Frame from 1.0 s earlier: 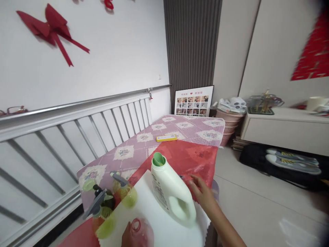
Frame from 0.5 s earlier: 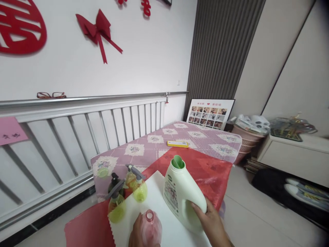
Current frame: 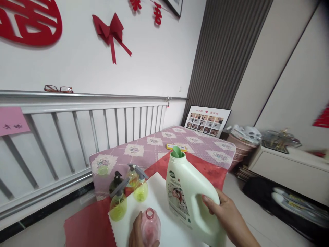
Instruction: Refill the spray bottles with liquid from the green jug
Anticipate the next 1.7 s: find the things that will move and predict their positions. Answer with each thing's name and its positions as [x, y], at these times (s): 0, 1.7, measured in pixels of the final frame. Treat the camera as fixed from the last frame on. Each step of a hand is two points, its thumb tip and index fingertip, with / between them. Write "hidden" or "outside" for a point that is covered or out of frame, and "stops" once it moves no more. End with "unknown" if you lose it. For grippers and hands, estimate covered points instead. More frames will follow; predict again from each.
pale green detergent jug: [193, 199] [194, 222]
right hand: [202, 194]/[202, 195] [191, 213]/[194, 210]

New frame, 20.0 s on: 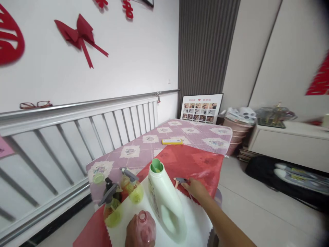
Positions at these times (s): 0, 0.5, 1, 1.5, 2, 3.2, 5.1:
pink translucent spray bottle: hidden [145, 228] [148, 229] [149, 230] [146, 230] [150, 235] hidden
grey and pink trigger spray head with tube: [181, 182] [186, 174] [196, 168] [156, 185] [146, 202] [154, 220] [146, 221]
right hand: [183, 183]/[187, 185] [186, 178]/[191, 185] [188, 179]/[194, 182] [147, 191]/[154, 183] [139, 205]/[143, 197] [149, 229]/[145, 215] [143, 227]/[146, 223]

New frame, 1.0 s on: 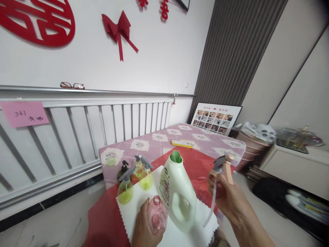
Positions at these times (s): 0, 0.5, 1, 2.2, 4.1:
grey and pink trigger spray head with tube: [222, 165] [182, 172] [166, 187] [170, 205] [161, 204]
left hand: [155, 219]/[147, 199] [156, 221]/[150, 200] [156, 220]/[148, 198] [161, 233]/[156, 202] unknown
right hand: [215, 172]/[216, 177] [175, 174]/[178, 170] [160, 187]/[162, 183] [164, 211]/[160, 199] [159, 208]/[161, 206]

